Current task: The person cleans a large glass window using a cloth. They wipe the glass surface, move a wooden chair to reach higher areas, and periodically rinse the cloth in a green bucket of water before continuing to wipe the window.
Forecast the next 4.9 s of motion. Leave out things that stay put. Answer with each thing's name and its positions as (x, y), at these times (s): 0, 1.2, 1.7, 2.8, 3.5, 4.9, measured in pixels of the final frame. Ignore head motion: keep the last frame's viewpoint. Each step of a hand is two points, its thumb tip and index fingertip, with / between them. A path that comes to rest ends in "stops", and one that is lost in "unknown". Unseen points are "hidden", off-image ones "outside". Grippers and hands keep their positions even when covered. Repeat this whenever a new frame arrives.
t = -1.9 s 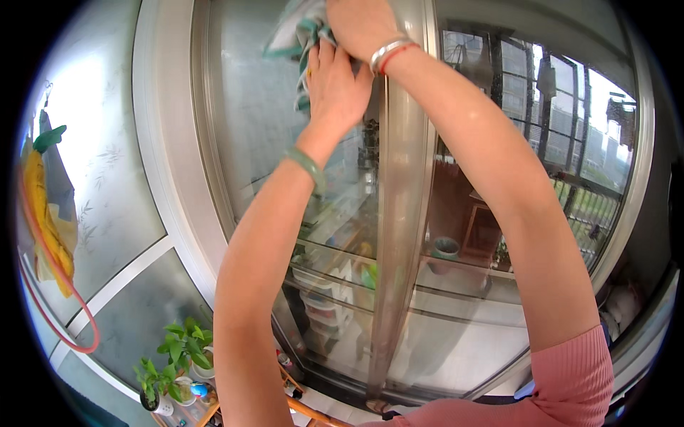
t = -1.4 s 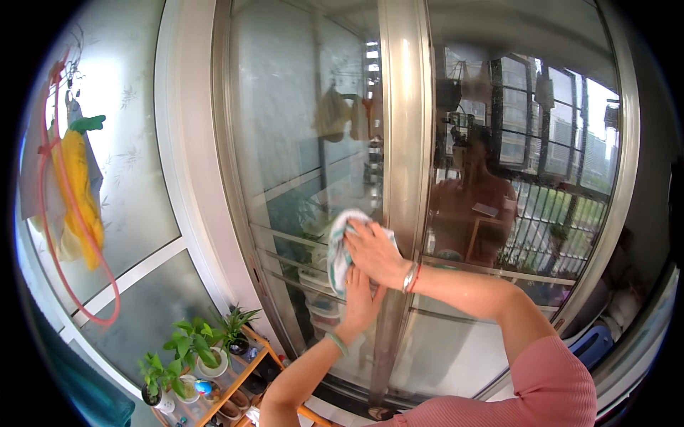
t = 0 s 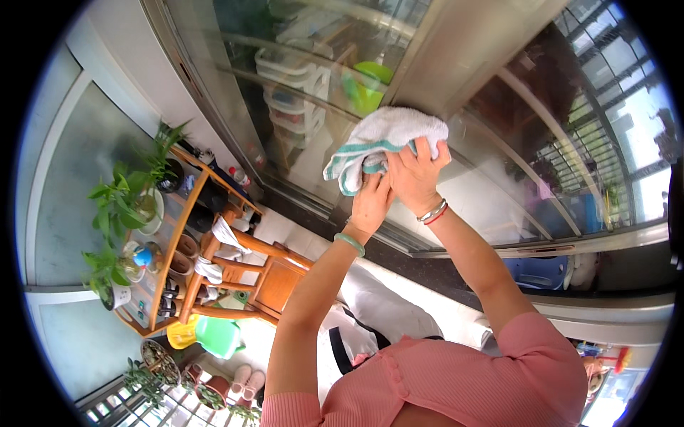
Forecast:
white cloth with green stripes: (383, 141) (304, 255) (276, 255) (382, 306) (493, 323) (533, 189)
wooden chair: (254, 280) (254, 280) (229, 283) (354, 313) (534, 337) (594, 192)
left hand: (393, 188)/(393, 168) (314, 261)/(309, 254) (234, 288)/(236, 299) (274, 317)/(263, 315) (424, 338)/(415, 336) (512, 247)/(500, 244)
right hand: (389, 158)/(386, 149) (300, 239)/(298, 241) (245, 245)/(255, 231) (363, 290)/(374, 288) (495, 302)/(501, 296) (523, 171)/(523, 165)

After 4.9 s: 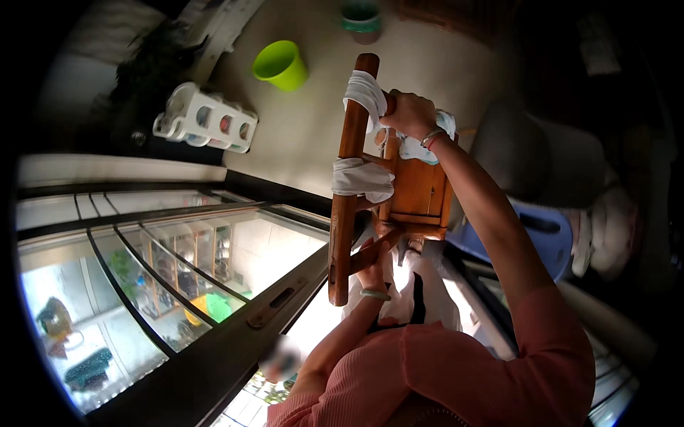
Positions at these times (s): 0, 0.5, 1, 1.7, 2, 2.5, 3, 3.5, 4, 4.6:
white cloth with green stripes: (425, 139) (310, 104) (253, 124) (235, 149) (227, 159) (228, 159) (232, 163) (233, 167) (168, 174) (53, 198)
wooden chair: (393, 190) (315, 151) (271, 150) (252, 172) (251, 180) (258, 180) (260, 179) (263, 179) (211, 210) (211, 210)
left hand: (385, 245)/(373, 238) (343, 200)/(333, 204) (303, 180)/(300, 190) (279, 192)/(281, 202) (278, 207)/(281, 214) (285, 218)/(290, 226) (278, 215)/(285, 222) (281, 217)/(288, 224) (211, 211)/(226, 191) (43, 211)/(48, 205)
right hand: (381, 118)/(390, 105) (271, 114)/(279, 94) (231, 141)/(230, 132) (218, 161)/(220, 155) (212, 176)/(215, 165) (215, 179)/(215, 172) (217, 179)/(216, 171) (219, 180)/(218, 173) (160, 174)/(163, 184) (58, 198)/(65, 211)

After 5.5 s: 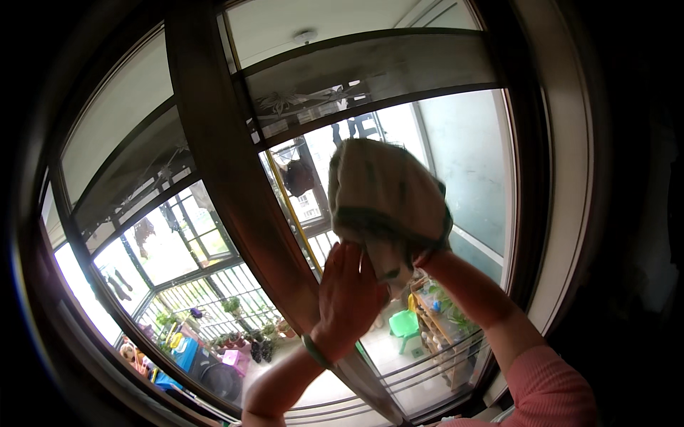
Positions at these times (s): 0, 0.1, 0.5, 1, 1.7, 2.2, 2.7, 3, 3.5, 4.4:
white cloth with green stripes: (387, 203) (375, 167) (316, 45) (328, 69) (312, 9) (342, 37) outside (425, 6) (484, 116) (430, 87)
left hand: (379, 281)/(373, 245) (371, 249)/(362, 212) (352, 88)/(359, 60) (286, 55)/(302, 17) (265, 18)/outside (301, 45)/(297, 3) outside outside (485, 110)/(500, 89) (407, 77)/(426, 50)
right hand: (370, 222)/(373, 182) (359, 176)/(359, 131) (283, 66)/(266, 49) (325, 140)/(312, 93) (307, 31)/outside (341, 60)/(317, 26) outside (435, 9)/outside (476, 134)/(485, 107) (427, 97)/(420, 63)

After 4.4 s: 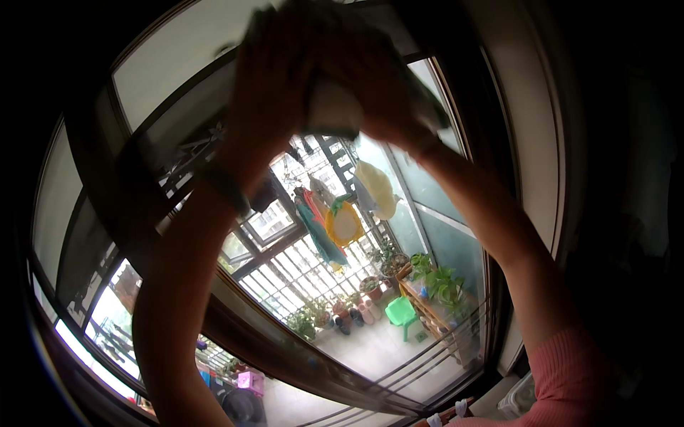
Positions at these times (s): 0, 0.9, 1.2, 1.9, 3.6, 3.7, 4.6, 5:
white cloth with green stripes: (333, 80) (217, 96) (315, 267) (196, 105) (364, 138) (358, 110) (449, 269) (289, 107)
left hand: (303, 78)/(316, 39) (191, 120)/(179, 64) (307, 290)/(280, 263) (174, 119)/(163, 69) (333, 154)/(339, 116) (325, 117)/(331, 82) (426, 278)/(445, 257) (275, 97)/(274, 48)
right hand: (335, 92)/(312, 57) (216, 94)/(195, 68) (330, 277)/(309, 263) (185, 88)/(173, 72) (376, 156)/(356, 136) (370, 118)/(352, 99) (440, 271)/(446, 248) (306, 87)/(286, 63)

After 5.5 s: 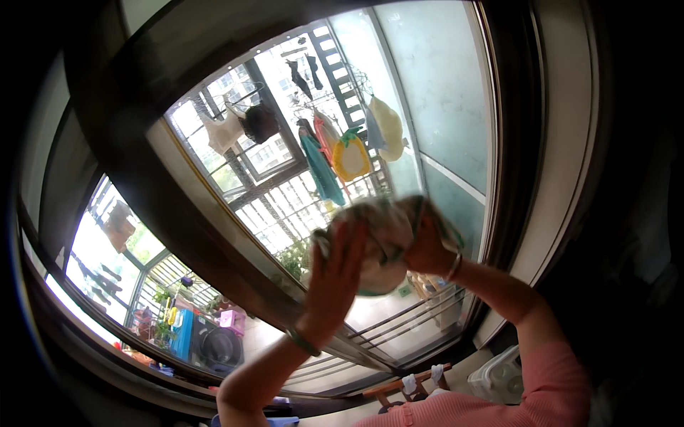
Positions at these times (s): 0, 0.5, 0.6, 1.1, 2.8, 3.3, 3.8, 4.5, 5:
white cloth with green stripes: (383, 240) (277, 270) (256, 263) (102, 41) (146, 292) (92, 241) (51, 193) (151, 329) (32, 201)
left hand: (345, 265)/(356, 234) (273, 303)/(248, 276) (256, 297)/(231, 271) unknown
right hand: (383, 249)/(372, 225) (292, 287)/(267, 252) (273, 284)/(247, 252) (120, 21)/(111, 15) (154, 293)/(145, 283) (80, 223)/(76, 226) unknown

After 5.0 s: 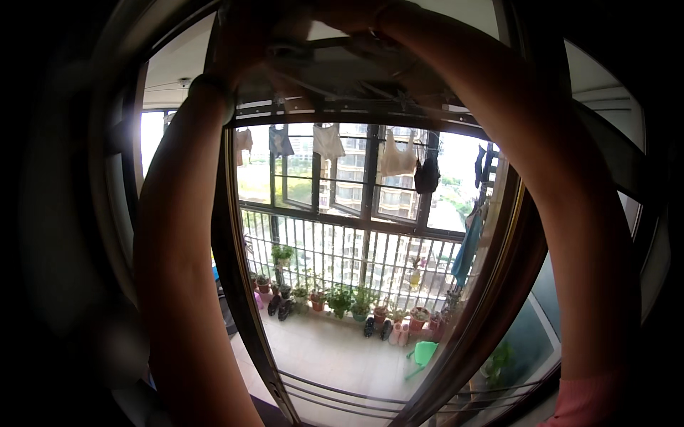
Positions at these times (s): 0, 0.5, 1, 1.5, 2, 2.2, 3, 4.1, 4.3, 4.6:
white cloth with green stripes: (289, 23) (338, 233) (397, 115) (446, 190) (440, 263) (445, 153) (430, 276) (413, 215) (405, 134) (369, 272)
sliding glass door panel: (358, 230) (358, 230) (386, 237) (375, 242) (362, 250) (380, 260) (372, 270) (369, 287) stops
left hand: (266, 38)/(268, 3) (329, 251)/(274, 210) (400, 161)/(366, 115) (442, 236)/(393, 182) (431, 293)/(407, 254) (435, 181)/(405, 126) (432, 302)/(409, 259) (421, 246)/(352, 200) (381, 148)/(356, 103) (376, 295)/(319, 268)
right hand: (315, 20)/(304, 0) (372, 225)/(358, 219) (448, 119)/(434, 110) (475, 217)/(476, 211) (467, 277)/(463, 265) (465, 144)/(459, 126) (448, 292)/(447, 271) (428, 247)/(428, 232) (414, 134)/(418, 128) (385, 287)/(381, 273)

